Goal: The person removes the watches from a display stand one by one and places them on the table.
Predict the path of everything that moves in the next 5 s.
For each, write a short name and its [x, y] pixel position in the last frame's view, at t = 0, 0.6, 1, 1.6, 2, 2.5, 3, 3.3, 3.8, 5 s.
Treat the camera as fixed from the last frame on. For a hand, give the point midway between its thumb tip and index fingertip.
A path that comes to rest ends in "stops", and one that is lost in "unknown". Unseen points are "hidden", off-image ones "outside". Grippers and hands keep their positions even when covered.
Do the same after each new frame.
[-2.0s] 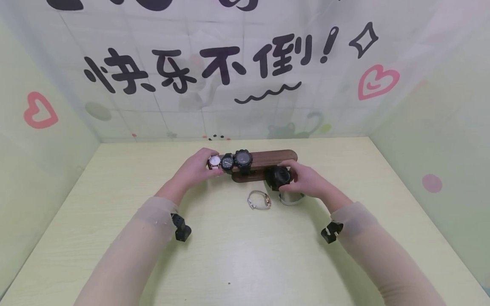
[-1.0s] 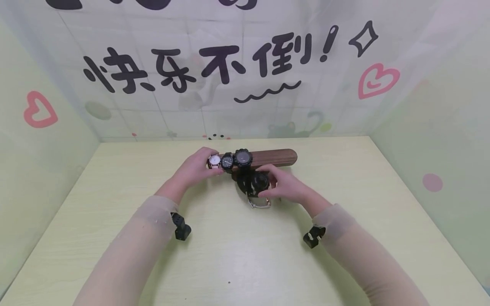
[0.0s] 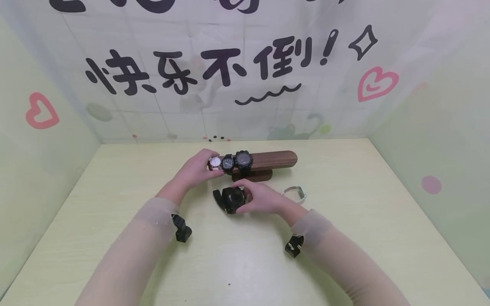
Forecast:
right hand: [224, 198] [222, 200] [223, 201] [224, 204] [225, 200] [238, 185] [247, 175] [251, 171] [256, 164] [263, 160]

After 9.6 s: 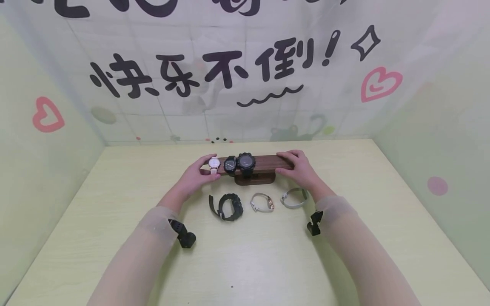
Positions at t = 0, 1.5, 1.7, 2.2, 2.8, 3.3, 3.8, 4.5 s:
white and rose gold watch: [214, 164] [209, 168] [208, 170] [207, 176] [213, 186] [218, 199] [224, 214] [227, 229]
left hand: [208, 164] [204, 168] [203, 170] [202, 176] [208, 186] [213, 199] [217, 213] [221, 229]

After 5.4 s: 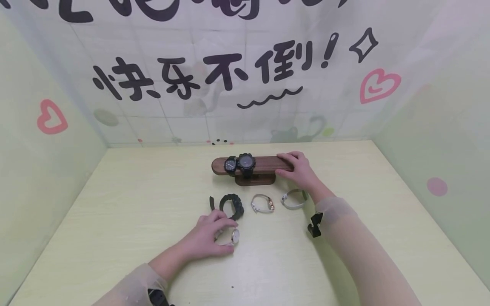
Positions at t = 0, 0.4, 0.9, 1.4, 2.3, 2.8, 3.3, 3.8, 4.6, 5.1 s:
left hand: [226, 236] [227, 236] [228, 238] [227, 239] [224, 235] [221, 223] [216, 208] [212, 191] [211, 174] [215, 167]

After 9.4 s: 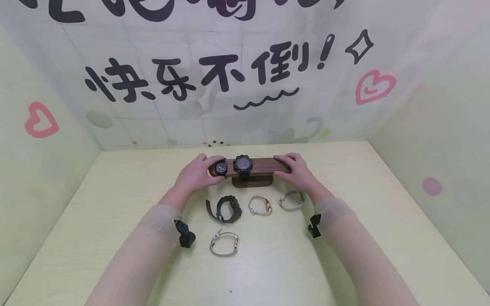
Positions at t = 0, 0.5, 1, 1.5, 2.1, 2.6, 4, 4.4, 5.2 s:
small black watch: [220, 168] [221, 168] [221, 168] [221, 167] [221, 167] [219, 167] [210, 169] [207, 172] [212, 179]
left hand: [214, 168] [215, 168] [215, 168] [216, 167] [216, 167] [214, 167] [203, 168] [201, 173] [206, 179]

